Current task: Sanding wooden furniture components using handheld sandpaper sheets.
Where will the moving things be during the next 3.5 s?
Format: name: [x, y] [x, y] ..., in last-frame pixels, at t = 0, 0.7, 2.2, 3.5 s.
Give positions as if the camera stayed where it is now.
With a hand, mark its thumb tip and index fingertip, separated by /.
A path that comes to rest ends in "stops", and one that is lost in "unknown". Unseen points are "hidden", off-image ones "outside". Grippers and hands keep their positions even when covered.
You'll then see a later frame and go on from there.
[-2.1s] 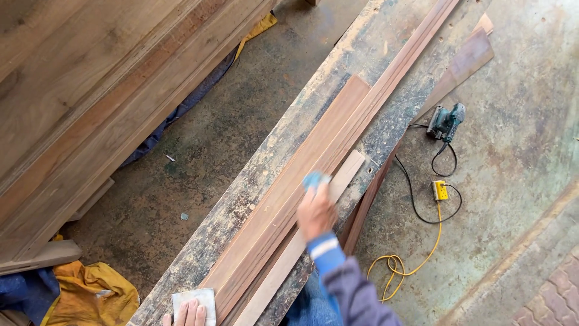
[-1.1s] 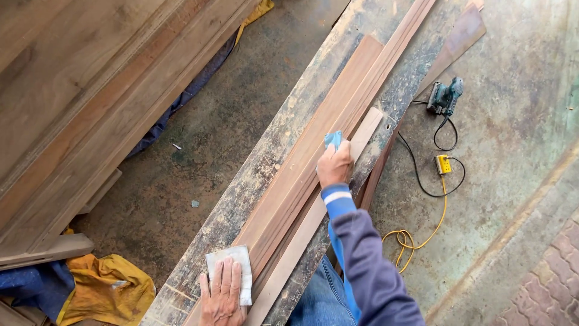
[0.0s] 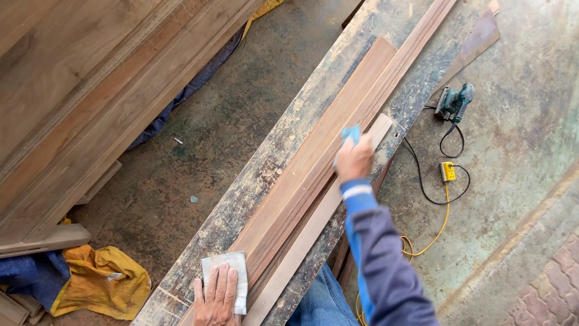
folded blue sandpaper: [350, 135] [389, 94] [332, 182] [308, 214]
gray-white sandpaper sheet: [225, 280] [225, 278] [234, 281] [237, 280]
long grooved wooden strip: [309, 185] [309, 192] [312, 197] [309, 196]
left hand: [241, 297]/[229, 270] [232, 289]/[229, 273] [243, 298]/[237, 275] [252, 299]/[242, 269]
right hand: [352, 138]/[352, 141] [392, 94]/[394, 96] [347, 173]/[333, 176] [323, 209]/[310, 212]

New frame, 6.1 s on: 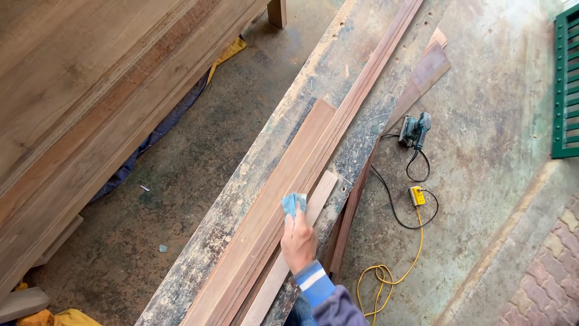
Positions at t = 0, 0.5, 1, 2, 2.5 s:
folded blue sandpaper: [293, 203] [296, 206] [315, 174] [270, 251] [244, 297]
long grooved wooden strip: hidden hidden [275, 239] [263, 253] [262, 257]
right hand: [294, 208]/[304, 192] [294, 214]/[309, 195] [307, 190]/[316, 182] [266, 265]/[277, 251] [241, 309]/[259, 285]

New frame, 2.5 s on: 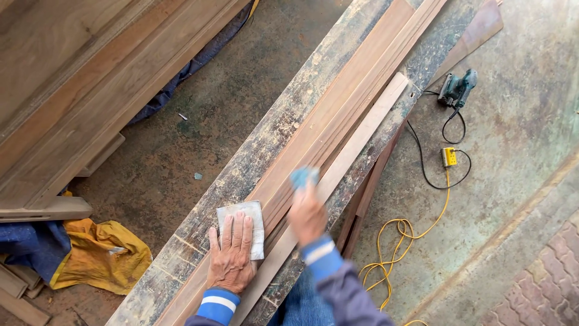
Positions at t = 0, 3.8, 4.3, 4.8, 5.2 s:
folded blue sandpaper: [304, 177] [395, 67] [399, 58] [406, 46] [405, 44]
gray-white sandpaper sheet: [242, 227] [237, 242] [242, 238] [380, 84] [353, 127]
long grooved wooden strip: [324, 142] [326, 160] [331, 147] [348, 113] [348, 117]
left hand: [256, 248]/[248, 218] [243, 248]/[241, 242] [252, 252]/[248, 231] [387, 109]/[394, 79] [359, 147]/[366, 120]
right hand: [302, 186]/[318, 169] [391, 77]/[397, 75] [401, 67]/[400, 68] [403, 58]/[409, 42] [402, 56]/[409, 38]

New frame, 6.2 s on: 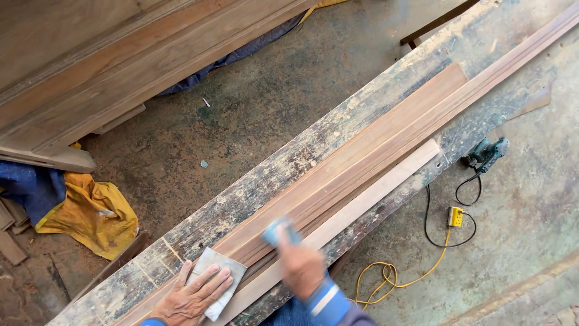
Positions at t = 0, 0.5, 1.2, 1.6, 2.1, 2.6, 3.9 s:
folded blue sandpaper: [280, 233] [285, 226] [331, 187] [305, 201] [290, 241] [341, 203] hidden
gray-white sandpaper sheet: [217, 279] [215, 278] [184, 292] [163, 298] [155, 293] [185, 264] [180, 275]
long grooved wooden strip: [324, 195] [317, 200] [304, 208] [294, 212] [287, 220] [307, 209] [281, 229]
left hand: [217, 307]/[229, 279] [209, 301]/[229, 278] [183, 316]/[198, 293] [162, 322]/[172, 295] [177, 313]/[170, 286] [220, 254]/[189, 250] [200, 267]/[187, 270]
right hand: [288, 245]/[286, 222] [290, 238]/[287, 233] [327, 197]/[329, 199] [305, 216]/[308, 214] [310, 250]/[284, 238] [358, 203]/[333, 201] unknown

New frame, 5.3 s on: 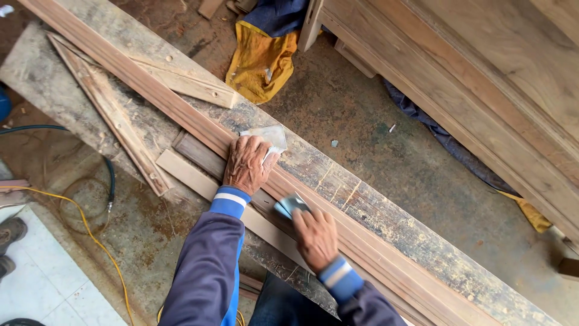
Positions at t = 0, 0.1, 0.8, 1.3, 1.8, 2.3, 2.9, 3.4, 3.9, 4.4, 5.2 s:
folded blue sandpaper: [291, 206] [291, 207] [279, 198] [271, 191] [251, 175] [239, 164] [288, 198] [283, 197] [224, 145] [310, 223] [273, 205]
gray-white sandpaper sheet: [264, 142] [264, 140] [238, 120] [238, 118] [238, 118] [236, 116] [195, 73] [195, 75] [196, 73] [196, 76] [182, 85]
long grooved wooden strip: [423, 290] [422, 292] [391, 260] [377, 249] [379, 249] [377, 247] [361, 234] [371, 245] [377, 250] [388, 260] [379, 266]
left hand: [277, 154]/[268, 146] [271, 154]/[265, 145] [235, 131]/[239, 110] [232, 127]/[236, 107] [231, 127]/[236, 107] [229, 125]/[233, 106] [206, 100]/[206, 73] [208, 103]/[210, 76] [207, 105]/[210, 79] [204, 105]/[209, 81] [194, 111]/[197, 87]
right hand: [312, 236]/[301, 213] [313, 238]/[302, 215] [288, 221]/[280, 200] [283, 215]/[276, 190] [270, 203]/[260, 178] [254, 190]/[248, 174] [291, 216]/[282, 197] [294, 220]/[287, 196] [238, 176]/[235, 156] [321, 250]/[317, 225] [284, 229]/[281, 209]

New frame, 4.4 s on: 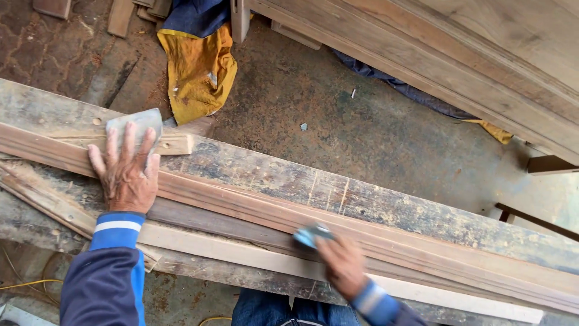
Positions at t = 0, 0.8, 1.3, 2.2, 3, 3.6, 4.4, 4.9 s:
folded blue sandpaper: [312, 235] [270, 234] [350, 254] [256, 230] [170, 199] [124, 191] [251, 222] [221, 214]
gray-white sandpaper sheet: [136, 131] [123, 147] [123, 149] [129, 150] [70, 135] [67, 133] stops
long grooved wooden strip: [398, 250] [390, 255] [388, 263] [355, 257] [278, 241] [259, 234] [263, 239] [283, 242]
left hand: [158, 158]/[153, 131] [149, 168]/[142, 143] [151, 170]/[142, 146] [157, 170]/[140, 145] [99, 156]/[81, 129] [97, 156]/[79, 130] [95, 155]/[88, 128] [95, 154]/[87, 126]
right hand: [331, 258]/[320, 237] [289, 253]/[279, 235] [361, 276]/[350, 255] [269, 249]/[251, 225] [200, 221]/[175, 200] [158, 216]/[130, 195] [261, 234]/[241, 216] [239, 229]/[217, 210]

